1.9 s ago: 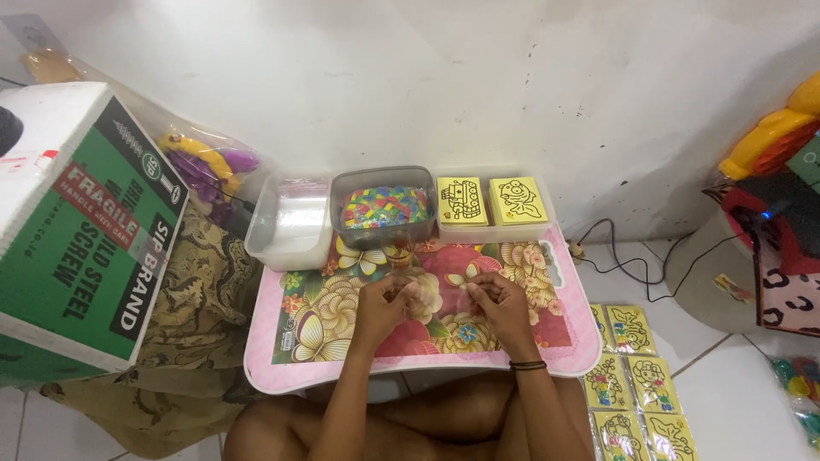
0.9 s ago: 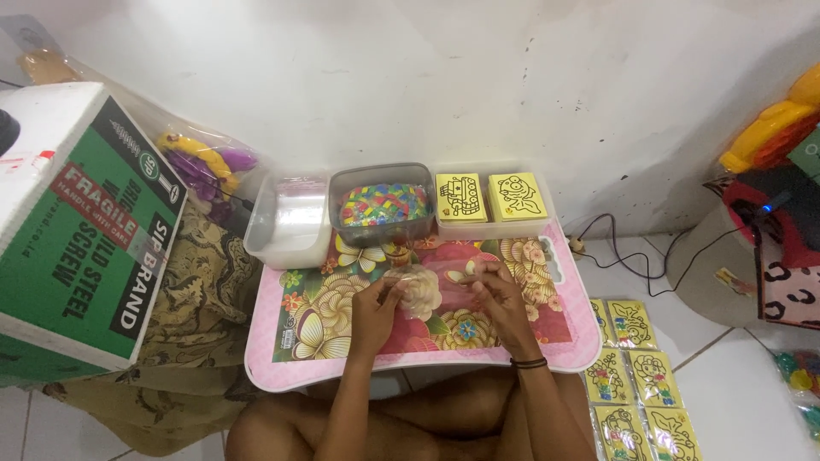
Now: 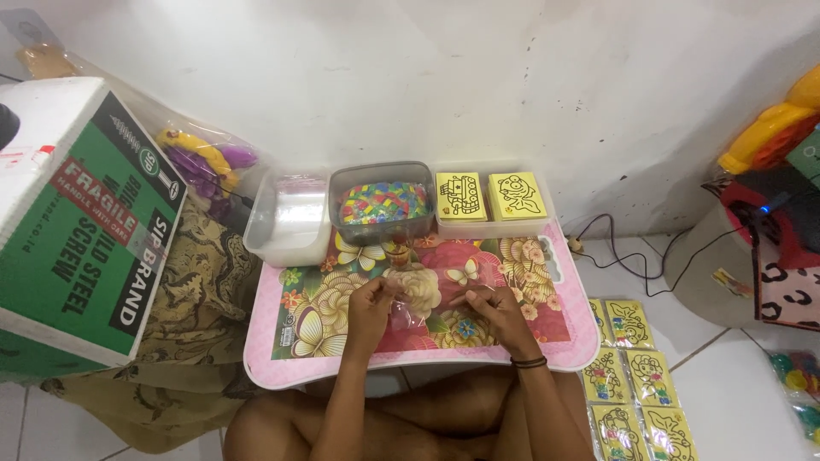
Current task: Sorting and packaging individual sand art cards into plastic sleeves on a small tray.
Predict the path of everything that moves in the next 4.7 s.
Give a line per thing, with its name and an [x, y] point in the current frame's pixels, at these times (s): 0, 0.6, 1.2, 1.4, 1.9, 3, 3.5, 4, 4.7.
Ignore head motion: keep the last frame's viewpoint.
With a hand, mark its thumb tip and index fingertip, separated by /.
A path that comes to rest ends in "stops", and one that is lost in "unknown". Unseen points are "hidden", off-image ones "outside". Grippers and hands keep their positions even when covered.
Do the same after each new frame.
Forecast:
clear plastic sleeve: [433, 305] [437, 289] [437, 288] [438, 279] [430, 282] [438, 275] stops
yellow card with tank drawing: [460, 196] [460, 196] [460, 196] [460, 196] [460, 196] [460, 196] [463, 186] [504, 185] [504, 249]
left hand: [396, 282]/[405, 292] [410, 289]/[413, 303] [410, 291]/[412, 308] [409, 289]/[412, 308] [407, 287]/[412, 306] [398, 279]/[409, 287] stops
right hand: [465, 294]/[458, 312] [476, 286]/[453, 282] [481, 276]/[460, 306] [490, 285]/[468, 255] [499, 281]/[463, 266] [465, 208]/[478, 209] [473, 201]/[480, 203] [501, 213]/[533, 176] [496, 274]/[529, 236]

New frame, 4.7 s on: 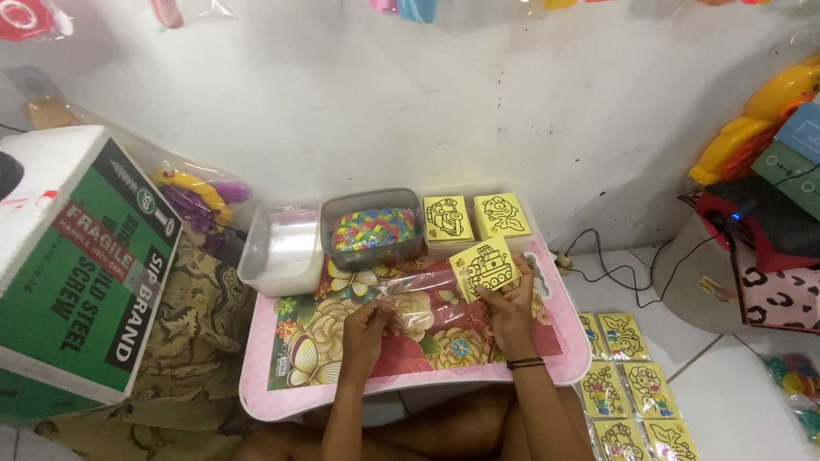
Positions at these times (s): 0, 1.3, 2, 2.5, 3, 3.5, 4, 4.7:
clear plastic sleeve: [428, 300] [423, 283] [422, 282] [421, 282] [423, 291] [426, 298] [430, 297] [437, 302]
yellow card with tank drawing: [484, 269] [489, 273] [485, 273] [484, 274] [464, 281] [460, 291] [463, 290] [447, 300]
right hand: [482, 294]/[512, 255] [492, 284]/[526, 269] [486, 286]/[521, 268] [484, 287]/[520, 267] [468, 293]/[503, 266] [472, 290]/[497, 270] [477, 287]/[495, 268] [468, 294]/[479, 275]

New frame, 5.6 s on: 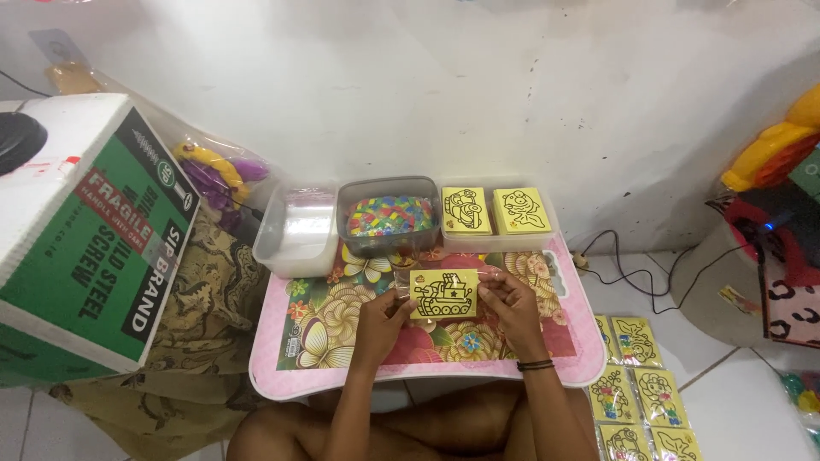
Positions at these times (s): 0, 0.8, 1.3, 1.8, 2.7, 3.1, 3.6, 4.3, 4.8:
clear plastic sleeve: [447, 293] [442, 303] [430, 304] [422, 298] [421, 297] [424, 294] [431, 291] [426, 293] [429, 302]
yellow card with tank drawing: [443, 293] [427, 304] [420, 304] [411, 298] [410, 297] [409, 296] [405, 295] [408, 296] [415, 303]
strip of multicolored sand packets: hidden hidden hidden hidden hidden [423, 205] [493, 270] [457, 283] [429, 285]
left hand: [414, 301]/[418, 304] [408, 299]/[411, 293] [397, 297]/[400, 283] [392, 294]/[398, 282] [389, 293]/[394, 279] [391, 292]/[392, 276] [389, 292]/[394, 285] [391, 292]/[398, 292] [395, 298]/[401, 296]
right hand: [480, 289]/[481, 276] [481, 298]/[478, 295] [489, 229]/[485, 230] [389, 223]/[398, 241] [383, 237]/[399, 253] [419, 211]/[403, 198] [506, 268]/[510, 252] [467, 283]/[472, 264] [443, 291]/[449, 269]

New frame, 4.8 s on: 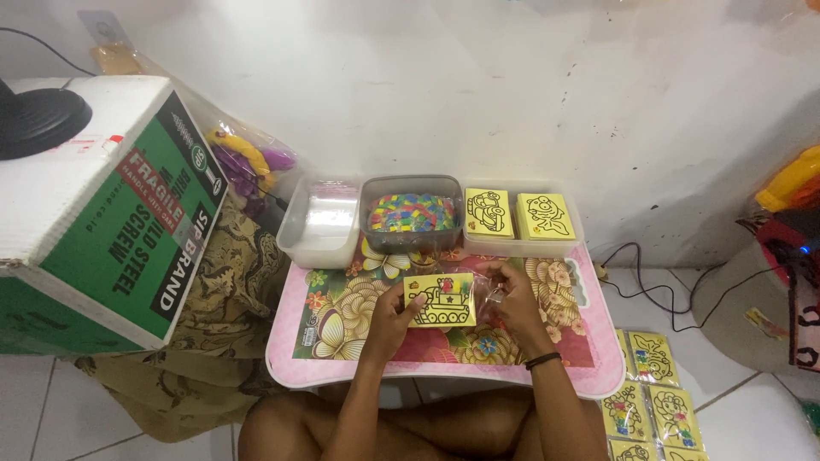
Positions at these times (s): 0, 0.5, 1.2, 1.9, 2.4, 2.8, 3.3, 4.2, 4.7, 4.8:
clear plastic sleeve: [454, 301] [455, 311] [463, 321] stops
yellow card with tank drawing: [439, 301] [444, 311] [451, 320] stops
strip of multicolored sand packets: [455, 284] [447, 298] stops
left hand: [420, 294]/[426, 293] [438, 307]/[430, 314] [440, 309]/[417, 334] stops
right hand: [469, 291]/[476, 270] [454, 300]/[458, 295] [461, 308]/[460, 302] [465, 309]/[467, 310] [462, 307]/[463, 304] [461, 307]/[466, 306] stops

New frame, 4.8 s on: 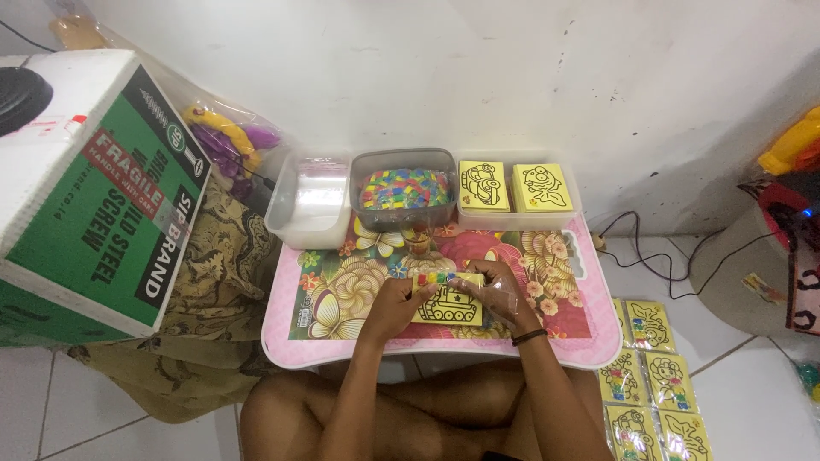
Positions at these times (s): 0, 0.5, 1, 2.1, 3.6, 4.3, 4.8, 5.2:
clear plastic sleeve: [461, 300] [457, 285] [451, 283] [448, 284] [448, 284] [450, 282] [451, 283] [453, 291]
yellow card with tank drawing: [448, 300] [442, 286] [438, 284] [438, 285] [436, 285] [435, 283] [437, 284] [437, 290]
strip of multicolored sand packets: [438, 278] [428, 268] stops
small yellow sand packet: hidden hidden hidden hidden [408, 192] [493, 200] [504, 212] [508, 211]
left hand: [432, 285]/[411, 311] [422, 274]/[413, 304] stops
right hand: [454, 284]/[465, 288] [481, 256]/[482, 259] [523, 227]/[523, 232] [422, 227]/[420, 225] [419, 226]/[419, 227] [486, 205]/[484, 202] [497, 216]/[494, 213] [502, 217]/[500, 213]

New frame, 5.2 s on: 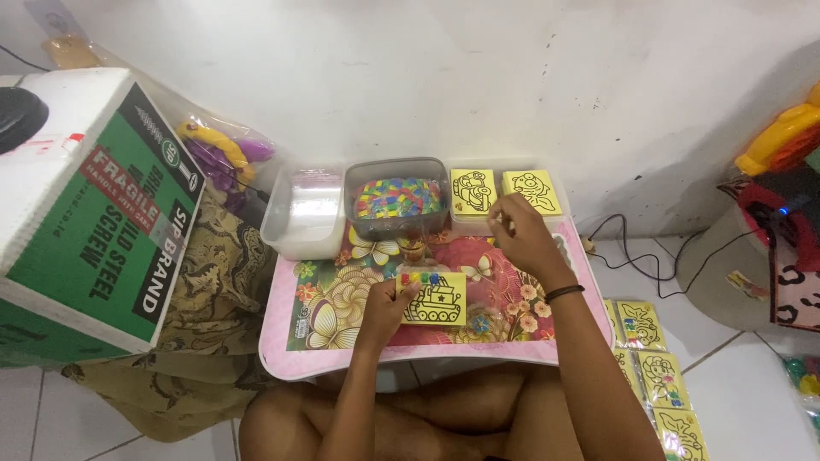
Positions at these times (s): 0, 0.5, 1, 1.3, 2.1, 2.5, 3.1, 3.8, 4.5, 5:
small yellow sand packet: [498, 218] [418, 213] hidden hidden hidden hidden hidden hidden hidden hidden
right hand: [493, 224]/[491, 220] [419, 226]/[417, 217] [501, 275]/[496, 265] [498, 286]/[496, 273] [505, 268]/[506, 267] [501, 271]/[503, 270] [508, 271]/[513, 261] [508, 272]/[506, 267] [505, 273]/[504, 271] [507, 269]/[504, 264]

